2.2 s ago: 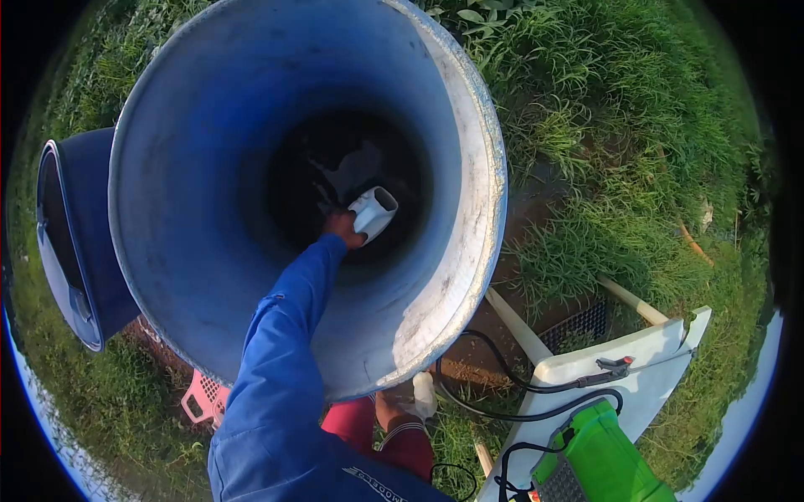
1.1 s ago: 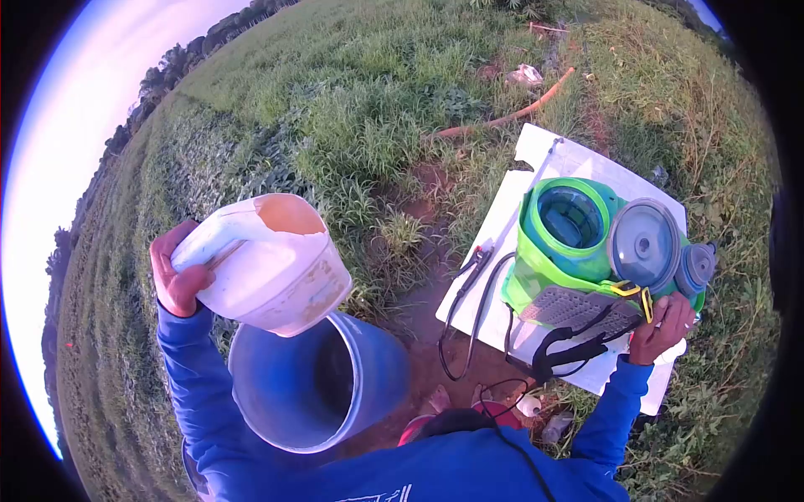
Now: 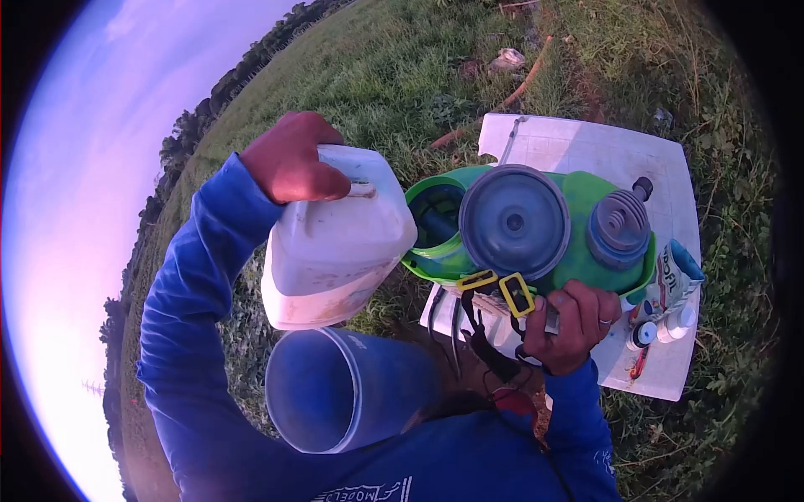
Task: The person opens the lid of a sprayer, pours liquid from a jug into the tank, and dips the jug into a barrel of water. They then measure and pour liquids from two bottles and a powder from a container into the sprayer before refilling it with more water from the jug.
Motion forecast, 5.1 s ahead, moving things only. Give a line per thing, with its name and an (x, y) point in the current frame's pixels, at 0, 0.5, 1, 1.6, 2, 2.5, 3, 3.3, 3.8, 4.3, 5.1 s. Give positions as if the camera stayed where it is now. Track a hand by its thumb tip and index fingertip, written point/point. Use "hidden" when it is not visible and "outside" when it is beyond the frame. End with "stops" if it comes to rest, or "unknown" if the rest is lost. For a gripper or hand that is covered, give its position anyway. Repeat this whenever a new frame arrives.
white plastic jug with cut top: (337, 238) (337, 242) (334, 250) (343, 236) (360, 223) (382, 211) (394, 210) (374, 208) (308, 221) (330, 231) (385, 197)
green backpack sprayer: (528, 241) (526, 240) (527, 235) (530, 235) (536, 236) (539, 238) (536, 244) (541, 250) (535, 252) (545, 268) (556, 286)
left hand: (336, 189)/(333, 172) (364, 179)/(345, 160) (371, 170)/(356, 158) (408, 158)/(389, 157) (428, 152)/(412, 149) (425, 164)/(447, 162) (450, 167)/(451, 157) (439, 162)/(425, 151) (267, 223)/(262, 205) (311, 256)/(298, 254) (373, 218)/(363, 205)
right hand: (542, 302)/(554, 298) (545, 305)/(555, 299) (542, 306)/(554, 298) (543, 303)/(552, 297) (545, 303)/(551, 298) (544, 306)/(549, 298) (543, 306)/(550, 297) (548, 307)/(553, 296) (531, 313)/(557, 296) (541, 313)/(574, 298) (570, 301)/(586, 303)

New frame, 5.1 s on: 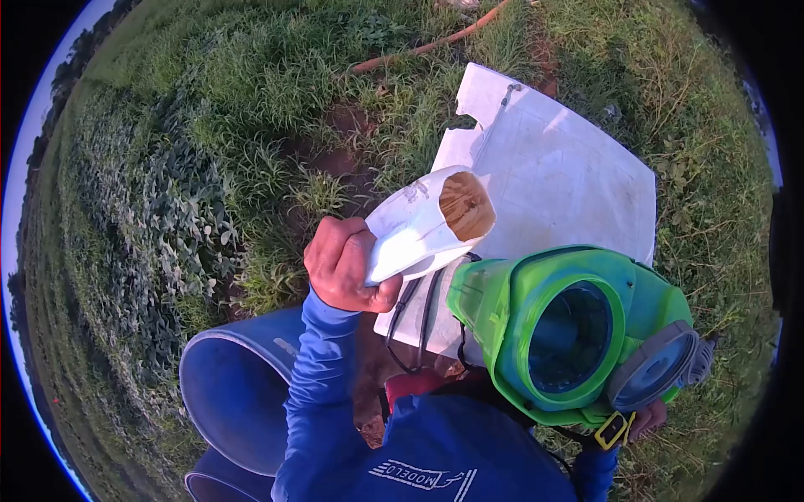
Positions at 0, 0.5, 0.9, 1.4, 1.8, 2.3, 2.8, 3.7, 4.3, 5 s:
white plastic jug with cut top: (425, 228) (545, 190) hidden hidden hidden hidden hidden hidden hidden hidden
green backpack sprayer: (572, 333) (560, 313) (571, 305) stops
dark bottle with red and yellow label: (599, 354) (599, 354) (599, 354) (599, 354) (600, 357) (597, 347) (623, 383) (635, 421) (627, 433) (558, 469)
white bottle cap with blue stain: (610, 355) (610, 355) (610, 355) (610, 355) (611, 355) (604, 347) (645, 387) (660, 419) (657, 424) (587, 482)
left hand: (396, 268)/(371, 237) (525, 209)/(517, 187) (478, 238)/(462, 219) (451, 228)/(438, 215) (355, 301)/(356, 296) (397, 403)/(402, 402) (448, 413)/(443, 416) (569, 479)/(562, 479) (582, 480)/(576, 477) (584, 491)/(602, 469)
right hand: (626, 394)/(638, 399) (598, 410)/(623, 403) (612, 426)/(636, 411) (593, 398)/(610, 392) (601, 363)/(616, 363) (591, 349)/(610, 344) (639, 395)/(631, 376) (653, 433)/(646, 416) (646, 444)/(636, 430) (561, 498)/(559, 474)

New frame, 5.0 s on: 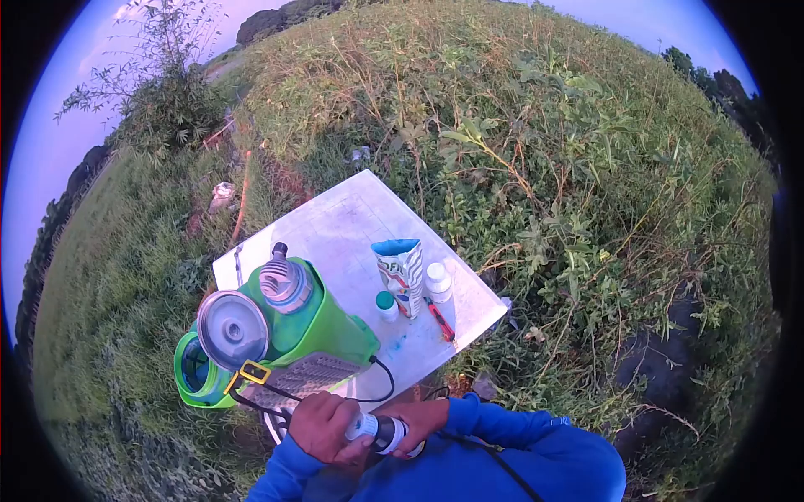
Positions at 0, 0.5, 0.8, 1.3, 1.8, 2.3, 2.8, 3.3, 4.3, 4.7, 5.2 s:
dark bottle with red and yellow label: (394, 437) (386, 442) (364, 421) (352, 430) (346, 431) (356, 438) (345, 445) (340, 453) (293, 439) (295, 434) (323, 414)
white bottle cap with blue stain: (362, 429) (364, 435) (348, 416) (326, 433) (320, 433) (330, 443) (321, 448) (319, 458) (251, 449) (224, 450) hidden
left hand: (373, 439)/(355, 409) (371, 432)/(363, 414) (349, 404)/(335, 410) (340, 434)/(323, 424) (336, 449)/(316, 418) (348, 443)/(328, 424) (326, 434)/(319, 454) (325, 447)/(308, 447) (254, 436)/(256, 452) (216, 442)/(236, 437) (167, 387)/(170, 382)
right hand: (398, 459)/(367, 441) (379, 463)/(357, 446) (360, 440)/(361, 410) (359, 452)/(350, 417) (349, 452)/(342, 418) (365, 455)/(348, 429) (354, 462)/(341, 432) (346, 468)/(333, 441) (303, 455)/(288, 428) (306, 455)/(290, 424) (327, 439)/(321, 407)

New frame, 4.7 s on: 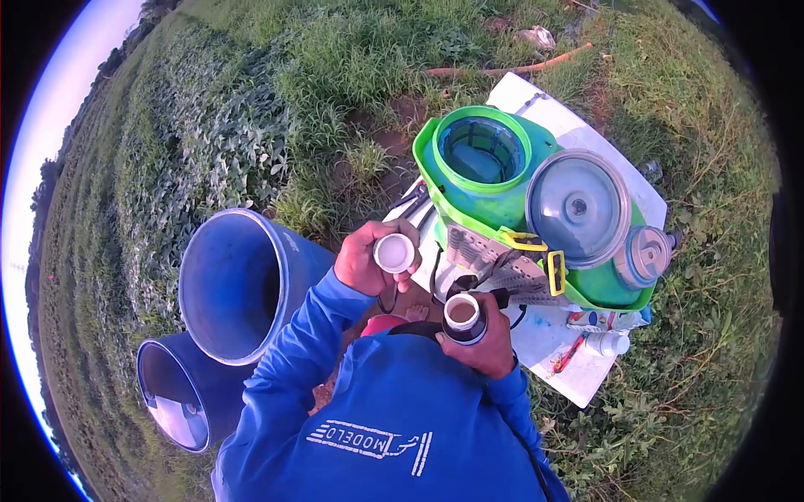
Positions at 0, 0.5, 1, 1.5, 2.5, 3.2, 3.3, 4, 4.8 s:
dark bottle with red and yellow label: (465, 323) (504, 344) (502, 352) (510, 350) (650, 339) (584, 161) (580, 158) (602, 84) (588, 58)
white bottle cap with blue stain: (394, 254) hidden hidden hidden (416, 127) (464, 137) (465, 140) (445, 136) (455, 134)
translucent blue measuring cup: (475, 161) (475, 161) (493, 167) (484, 156) (472, 108) (539, 85) (535, 86) (502, 82) (509, 85)
left hand: (387, 223)/(412, 247) (449, 136)/(454, 134) (456, 168)/(464, 149) (492, 173)/(453, 135) (462, 114)/(486, 115) (528, 124)/(563, 105) (526, 126)/(558, 104) (492, 116)/(518, 102) (504, 117)/(525, 95)
right hand: (437, 337)/(465, 300) (475, 358)/(501, 326) (474, 362)/(504, 332) (480, 361)/(511, 332) (600, 373)/(649, 288) (560, 176)/(553, 122) (558, 174)/(548, 124) (574, 122)/(609, 81) (578, 96)/(599, 43)

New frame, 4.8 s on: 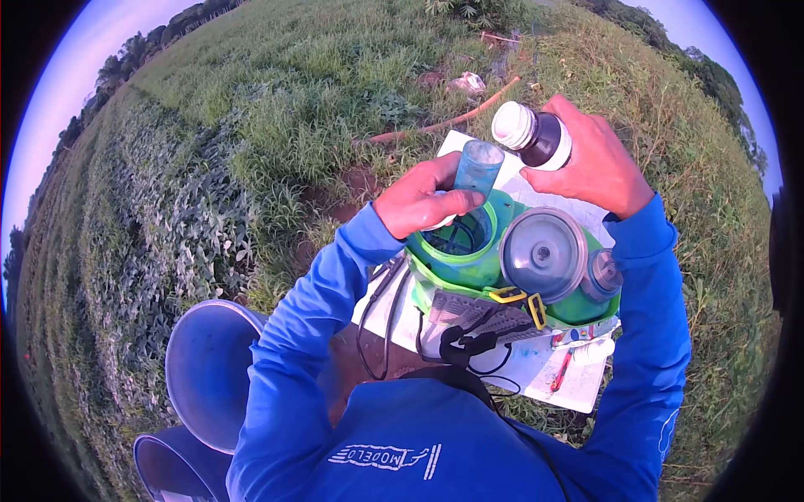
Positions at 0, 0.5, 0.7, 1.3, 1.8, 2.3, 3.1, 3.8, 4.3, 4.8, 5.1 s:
dark bottle with red and yellow label: (538, 138) (531, 136) (529, 135) (527, 131) (520, 128) (514, 128) (517, 139) (552, 169) (638, 324) (602, 375) (578, 379)
white bottle cap with blue stain: (438, 222) (438, 214) (437, 215) (436, 214) (431, 210) (427, 212) (432, 215) (417, 223) hidden hidden hidden
translucent blue measuring cup: (476, 172) (473, 163) (472, 163) (469, 162) (464, 159) (457, 161) (459, 165) (442, 168) (429, 191) (447, 178) (457, 183)
left hand: (478, 203)/(488, 176) (477, 193)/(486, 173) (477, 193)/(486, 176) (473, 193)/(481, 173) (466, 187)/(477, 170) (462, 188)/(473, 166) (464, 193)/(476, 171) (448, 201)/(457, 168) (411, 207)/(430, 165) (421, 178)/(460, 151) (429, 180)/(474, 156)
right hand: (533, 173)/(545, 121) (534, 169)/(541, 110) (534, 168)/(541, 103) (538, 161)/(547, 110) (533, 157)/(536, 95) (531, 154)/(538, 100) (521, 176)/(534, 122) (544, 208)/(562, 154) (618, 363)/(623, 290) (584, 398)/(593, 362) (563, 397)/(571, 368)

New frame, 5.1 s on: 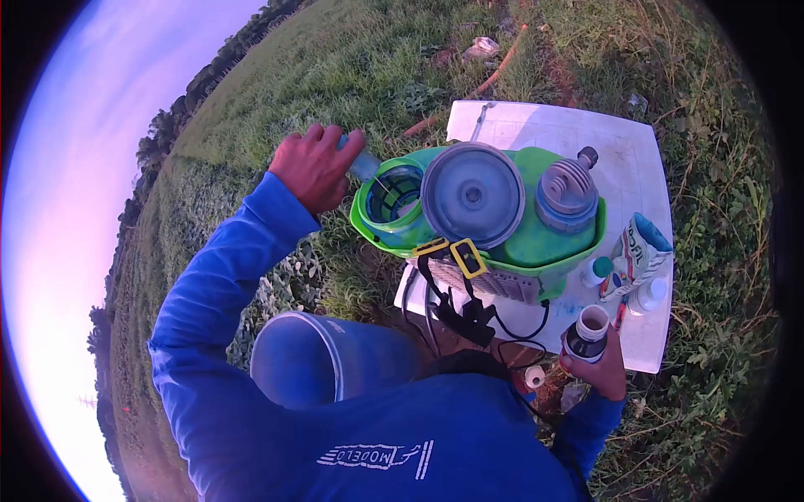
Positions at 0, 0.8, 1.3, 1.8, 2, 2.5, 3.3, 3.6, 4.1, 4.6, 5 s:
dark bottle with red and yellow label: (587, 336) (584, 333) (574, 340) (539, 361) (540, 365) (543, 367) (570, 388) (571, 381) (569, 381) (565, 382) (570, 373)
white bottle cap with blue stain: hidden hidden hidden (533, 338) (544, 342) (553, 355) (571, 370) (576, 369) (580, 372) (581, 375) (576, 360)
translucent blue measuring cup: (359, 162) (381, 199) (392, 195) stops
left hand: (330, 171)/(356, 135) (352, 203)/(359, 178) (365, 203)/(365, 172) (538, 311)/(553, 309) (547, 306)/(563, 317) (569, 321)/(569, 333) (578, 342)/(574, 337) (581, 372)/(569, 359) (586, 381)/(587, 362) (589, 377)/(586, 362) (592, 350)/(573, 347)
right hand: (562, 361)/(580, 322) (559, 355)/(574, 319) (552, 361)/(568, 328) (518, 386)/(537, 341) (522, 388)/(540, 351) (529, 385)/(550, 365) (554, 403)/(570, 373) (556, 394)/(573, 377) (552, 393)/(571, 374) (549, 396)/(567, 373) (552, 386)/(572, 365)

